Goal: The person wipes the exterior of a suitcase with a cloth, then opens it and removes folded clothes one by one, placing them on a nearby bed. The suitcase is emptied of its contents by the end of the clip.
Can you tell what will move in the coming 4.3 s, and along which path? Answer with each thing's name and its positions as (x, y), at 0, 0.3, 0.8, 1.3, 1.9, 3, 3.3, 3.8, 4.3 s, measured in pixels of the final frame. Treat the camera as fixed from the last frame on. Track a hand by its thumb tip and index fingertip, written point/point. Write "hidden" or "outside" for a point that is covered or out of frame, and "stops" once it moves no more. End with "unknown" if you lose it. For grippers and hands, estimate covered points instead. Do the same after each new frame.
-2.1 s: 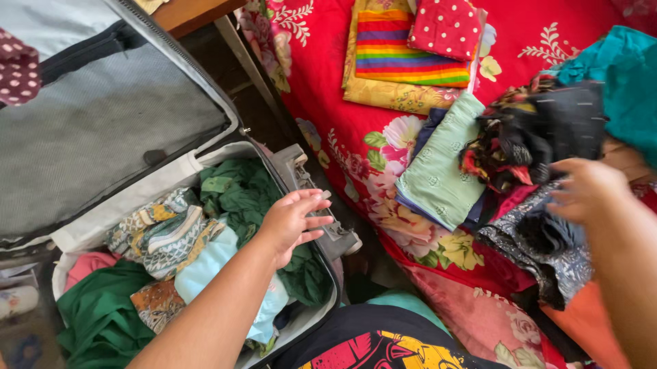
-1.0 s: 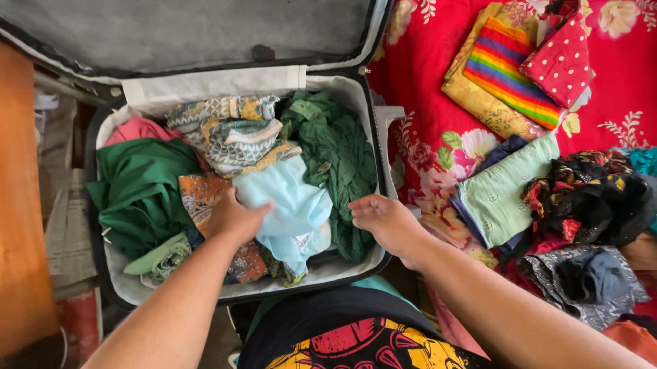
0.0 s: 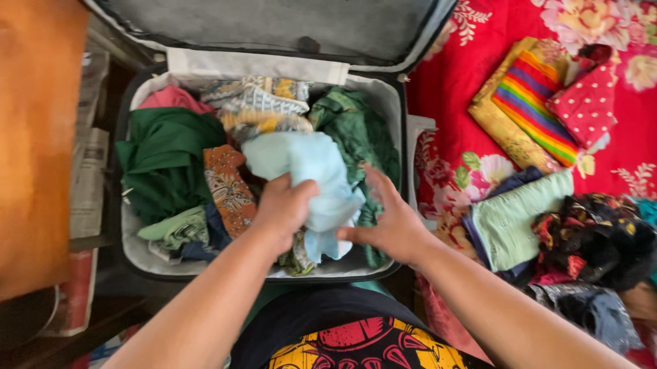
light blue garment: (306, 182) (307, 150) (365, 117) (360, 173) (320, 193) (473, 180) (589, 149) (565, 129) (565, 129)
orange and lime patterned cloth: (234, 197) (234, 197) (234, 197) (234, 197) (234, 197) (234, 197) (234, 197) (234, 197) (263, 206)
left hand: (315, 187)/(322, 180) (331, 174)/(336, 160) (238, 179)/(248, 166) (182, 168)/(262, 144) (254, 182)/(278, 165) (355, 154)/(354, 143) (360, 155)/(358, 147) (279, 189)/(254, 176) (254, 204)/(217, 194)
right hand: (347, 233)/(368, 172) (344, 200)/(351, 154) (418, 103)/(407, 75) (421, 134)/(395, 124) (399, 183)/(397, 146) (554, 185)/(609, 154) (644, 153)/outside (474, 212)/(468, 193) (428, 225)/(423, 209)

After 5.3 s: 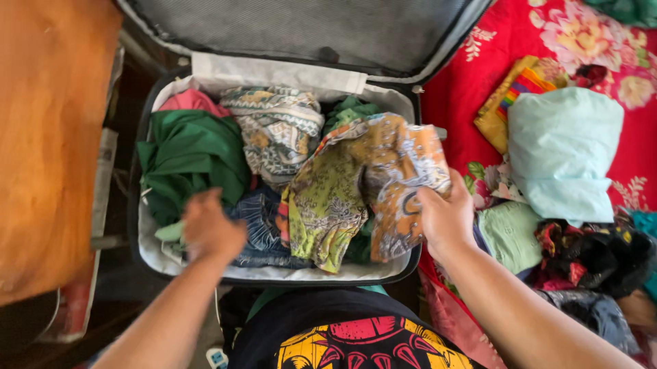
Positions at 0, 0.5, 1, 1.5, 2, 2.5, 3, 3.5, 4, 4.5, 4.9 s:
orange and lime patterned cloth: (364, 190) (358, 193) (348, 190) (451, 301) (514, 274) (556, 178) (600, 315) (624, 320) stops
dark green garment with yellow patch: (193, 159) (199, 153) (324, 176) (380, 196) (405, 200) (522, 212) outside (636, 279) stops
light green printed cloth: (171, 236) (171, 236) (171, 236) (171, 236) (171, 236) (171, 236) (171, 236) (171, 236) (171, 236) (215, 181) (349, 224)
left hand: (244, 220)/(213, 187) (228, 168)/(203, 157) (326, 205)/(355, 202) (283, 190)/(255, 155) (336, 169)/(366, 187) (502, 221)/(496, 179) (560, 245)/(547, 213) (371, 172)/(362, 157) (250, 216)/(214, 178) (212, 190)/(202, 184) (303, 191)/(318, 182)
right hand: (418, 191)/(424, 168) (410, 202)/(417, 179) (340, 241)/(356, 169) (434, 219)/(406, 202) (483, 200)/(472, 167) (548, 242)/(542, 216) (623, 283)/outside (496, 257)/(498, 242) (425, 236)/(420, 221) (407, 229)/(403, 213) (397, 237)/(403, 171)

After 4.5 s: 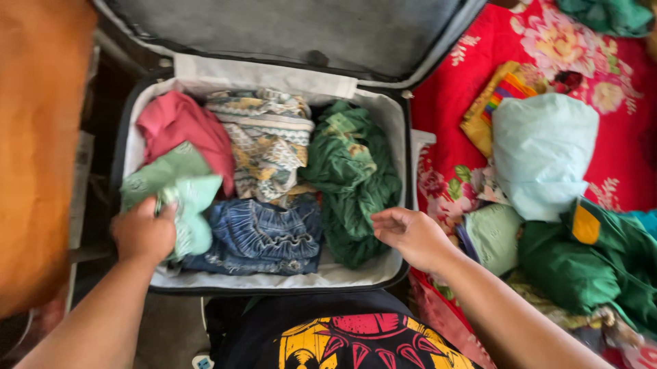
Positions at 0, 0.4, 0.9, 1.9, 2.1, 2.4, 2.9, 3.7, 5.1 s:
light green printed cloth: (172, 197) (303, 237) (453, 205) (562, 221) stops
blue jeans: (262, 236) (262, 236) (262, 236) (262, 236) (272, 233) (274, 235) (274, 229) (318, 195) (406, 165)
left hand: (175, 204)/(165, 198) (262, 205)/(276, 194) (326, 161)/(320, 147) (241, 220)/(203, 195) (252, 234)/(205, 202) (244, 243)/(226, 211) (302, 238)/(299, 208) (247, 232)/(219, 191) (329, 162)/(327, 79)
right hand: (377, 234)/(373, 218) (360, 247)/(362, 179) (485, 228)/(491, 205) (448, 227)/(443, 213) (433, 224)/(427, 212) (421, 230)/(416, 220) (360, 255)/(366, 187) (350, 221)/(335, 154) (457, 180)/(468, 148)

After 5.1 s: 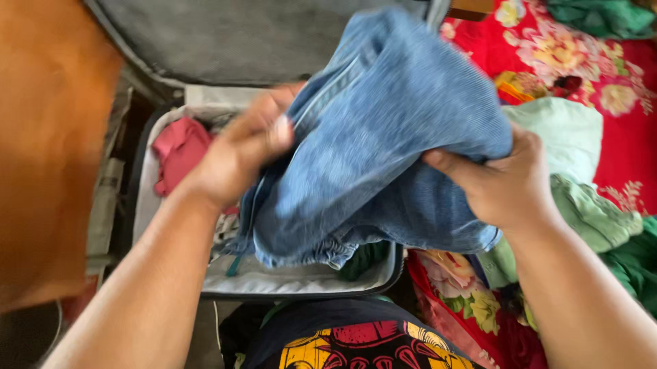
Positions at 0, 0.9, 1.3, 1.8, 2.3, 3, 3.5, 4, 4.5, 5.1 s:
blue jeans: (380, 149) (651, 198) (563, 194) (572, 188) stops
crumpled green scarf: (364, 258) (364, 258) (364, 258) (364, 258) (371, 178) (388, 214) (378, 240) (414, 267) (433, 228) (510, 258)
left hand: (298, 143)/(302, 83) (593, 121)/(581, 86) (442, 181)/(434, 164) (299, 202)/(284, 188) (332, 241)/(341, 227) (445, 315)/(466, 322) (363, 205)/(353, 200) (398, 241)/(426, 242) (378, 179)/(396, 200) (473, 210)/(479, 192)
right hand: (427, 155)/(434, 126) outside (581, 263)/(608, 244) (506, 230)/(508, 215) (408, 240)/(403, 230) (406, 234)/(410, 222) (398, 306)/(396, 306) (402, 246)/(401, 213) (475, 201)/(451, 195) (510, 254)/(498, 216)

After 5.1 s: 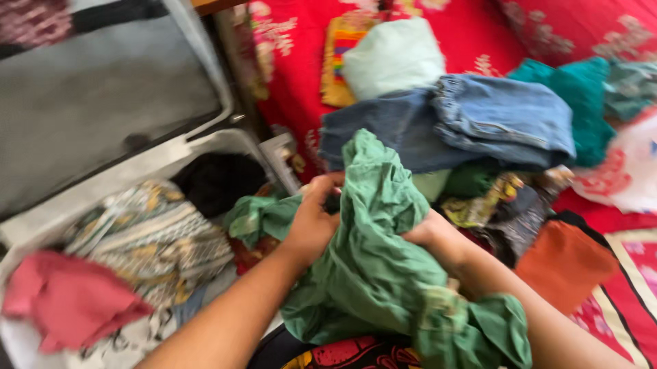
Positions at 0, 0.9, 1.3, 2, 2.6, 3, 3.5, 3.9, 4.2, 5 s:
crumpled green scarf: (380, 256) (467, 195) (534, 194) (547, 199) stops
yellow, white and green patterned scarf: (154, 241) (154, 241) (154, 241) (154, 241) (121, 228) (142, 234) (230, 267) (237, 244) (212, 234) (349, 183)
left hand: (351, 207)/(352, 184) (435, 170)/(462, 195) (405, 209)/(402, 216) (235, 252)/(215, 240) (156, 260)/(150, 243) (253, 258)/(264, 248) (221, 306)/(233, 274) (212, 245)/(235, 241) (233, 205)/(270, 201) (318, 191)/(348, 200)
right hand: (392, 240)/(375, 202) (456, 234)/(456, 210) (508, 249)/(506, 221) (320, 256)/(311, 242) (282, 262)/(275, 248) (258, 221)/(257, 221) (323, 233)/(316, 231) (320, 225)/(302, 216) (300, 252)/(287, 234) (381, 234)/(365, 185)

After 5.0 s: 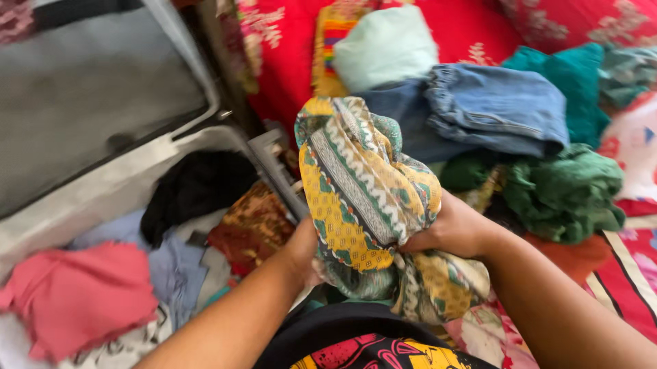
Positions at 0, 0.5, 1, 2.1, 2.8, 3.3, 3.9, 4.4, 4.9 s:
yellow, white and green patterned scarf: (370, 200) (497, 145) (420, 50) stops
pink garment: (80, 297) (80, 297) (80, 297) (19, 261) (46, 262) (99, 251) (114, 241) (185, 215) (559, 54)
white bag with black print: (128, 343) (128, 343) (128, 343) (128, 343) (128, 343) (128, 343) (179, 256) (161, 259) (326, 197)
left hand: (335, 202)/(366, 211) (428, 179)/(415, 179) (403, 188)/(386, 181) (133, 270)/(135, 266) (180, 283)/(209, 269) (176, 293)/(161, 283) (173, 268)/(163, 252) (107, 231)/(150, 221) (267, 155)/(312, 158)
right hand: (402, 249)/(384, 197) (522, 142)/(519, 131) (518, 141)/(545, 113) (213, 250)/(212, 243) (202, 239)/(208, 241) (235, 240)/(236, 234) (247, 222)/(248, 209) (333, 204)/(321, 192) (570, 107)/(541, 99)

